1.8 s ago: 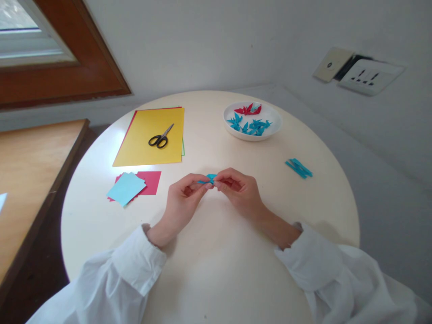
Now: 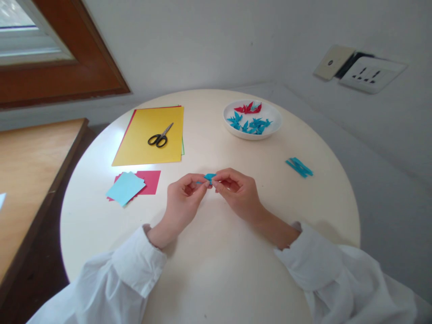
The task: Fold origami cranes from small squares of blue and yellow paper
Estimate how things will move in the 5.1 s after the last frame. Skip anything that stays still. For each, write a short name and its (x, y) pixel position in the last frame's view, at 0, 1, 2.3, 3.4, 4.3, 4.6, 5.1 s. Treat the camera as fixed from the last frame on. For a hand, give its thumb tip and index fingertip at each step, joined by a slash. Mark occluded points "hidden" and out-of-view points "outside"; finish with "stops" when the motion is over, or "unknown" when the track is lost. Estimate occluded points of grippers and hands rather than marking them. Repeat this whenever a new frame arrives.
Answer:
left hand: (209, 184)/(208, 183) (210, 183)/(207, 186) (208, 180)/(190, 182) (213, 182)/(213, 185) (207, 176)/(204, 183) (212, 181)/(203, 173) (210, 179)/(205, 174)
right hand: (211, 183)/(214, 183) (211, 184)/(213, 184) (211, 183)/(217, 176) (210, 185)/(217, 174) (211, 185)/(214, 188) (214, 182)/(213, 176) (213, 183)/(213, 179)

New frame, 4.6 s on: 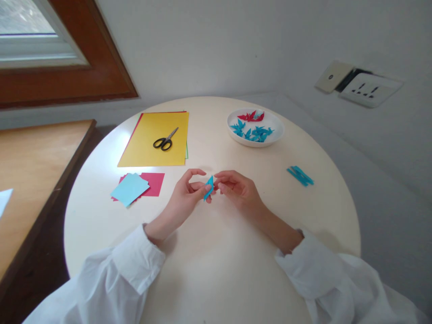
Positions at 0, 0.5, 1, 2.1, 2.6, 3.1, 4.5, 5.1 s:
left hand: (215, 185)/(206, 177) (213, 183)/(208, 178) (213, 186)/(211, 187) (212, 186)/(212, 187) (213, 188)/(212, 188) (211, 186)/(211, 187) stops

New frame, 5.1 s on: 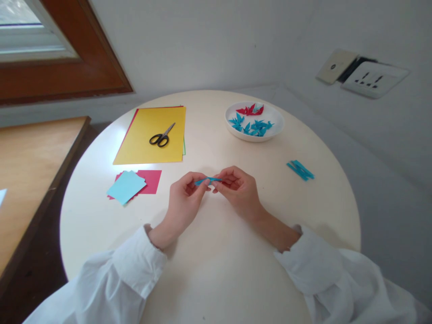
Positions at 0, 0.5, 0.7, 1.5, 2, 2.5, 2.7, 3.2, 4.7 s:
left hand: (211, 180)/(208, 181) (209, 178)/(207, 179) (212, 180)/(209, 181) (209, 178)/(204, 196) (212, 176)/(205, 197) (215, 180)/(207, 197) (213, 179)/(203, 194) (209, 178)/(207, 178) (207, 180)/(207, 181)
right hand: (210, 184)/(219, 179) (211, 180)/(216, 177) (210, 179)/(219, 190) (206, 178)/(214, 194) (208, 177)/(214, 194) (210, 176)/(218, 194) (209, 178)/(211, 188) (214, 179)/(213, 178) (210, 180)/(211, 181)

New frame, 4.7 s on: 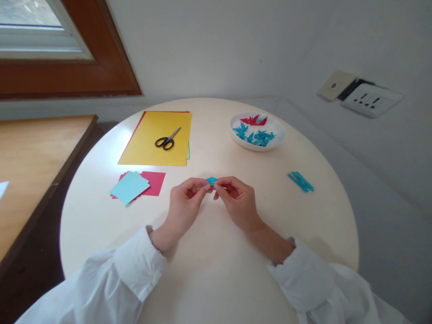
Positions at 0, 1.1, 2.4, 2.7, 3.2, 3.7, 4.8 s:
folded blue origami paper: (211, 181) (212, 181) (209, 183) (209, 182) (211, 191) (211, 194) (211, 183)
left hand: (210, 186)/(210, 186) (212, 185)/(209, 187) (213, 185)/(210, 194) (211, 183)/(210, 188) (217, 188)/(213, 178) (216, 190)/(214, 177) (211, 181)/(206, 189)

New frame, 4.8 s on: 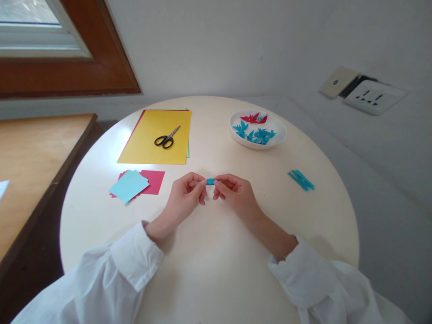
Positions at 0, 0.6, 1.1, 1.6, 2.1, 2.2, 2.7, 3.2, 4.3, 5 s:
left hand: (211, 180)/(206, 187) (212, 181)/(209, 181) (215, 184)/(209, 183) (213, 181)/(210, 182) (213, 180)/(210, 181) (213, 181)/(209, 182) (211, 181)/(208, 184) (210, 182)/(198, 183) (209, 186)/(208, 196) (214, 181)/(207, 197)
right hand: (213, 182)/(212, 183) (215, 182)/(214, 181) (215, 184)/(214, 183) (214, 181)/(214, 182) (213, 181)/(213, 182) (213, 182)/(213, 183) (213, 183)/(213, 183) (213, 183)/(219, 182) (213, 178)/(217, 189) (217, 172)/(222, 193)

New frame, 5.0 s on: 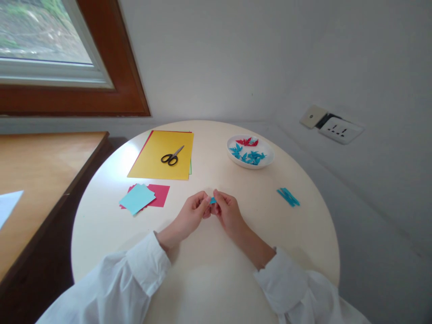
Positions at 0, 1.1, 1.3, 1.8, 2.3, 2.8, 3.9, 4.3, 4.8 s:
folded blue origami paper: (213, 201) (211, 191) (211, 192) (210, 194) stops
left hand: (213, 195)/(207, 209) (210, 193)/(214, 192) (212, 195)/(214, 195) (211, 197)/(215, 200) (206, 201)/(212, 202) (207, 200)/(209, 200) (209, 198)/(202, 198) stops
right hand: (216, 187)/(220, 207) (211, 195)/(211, 194) (211, 195)/(212, 195) (212, 195)/(213, 196) (210, 196)/(212, 198) (210, 197)/(210, 198) stops

